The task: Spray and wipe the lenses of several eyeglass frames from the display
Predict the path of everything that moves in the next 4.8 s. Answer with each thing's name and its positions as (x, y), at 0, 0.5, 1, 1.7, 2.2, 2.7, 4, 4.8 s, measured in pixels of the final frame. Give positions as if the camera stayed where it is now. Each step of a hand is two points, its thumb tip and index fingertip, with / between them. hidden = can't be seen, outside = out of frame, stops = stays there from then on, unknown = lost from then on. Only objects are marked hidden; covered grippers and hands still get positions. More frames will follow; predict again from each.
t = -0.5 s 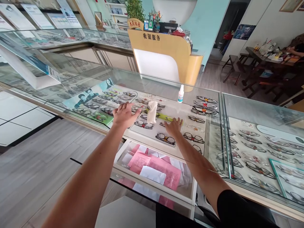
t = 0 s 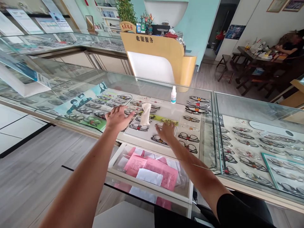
black eyeglasses with red-orange tag: (197, 110) (197, 110) (195, 110) (190, 113) (167, 177) (160, 126) (170, 116) (169, 116)
right hand: (156, 127)/(162, 126) (178, 194)/(174, 198) (198, 108)/(197, 107) (193, 115)/(192, 117) (170, 176)/(170, 179) (156, 124)/(157, 124) (170, 114)/(171, 114) (167, 112)/(169, 114)

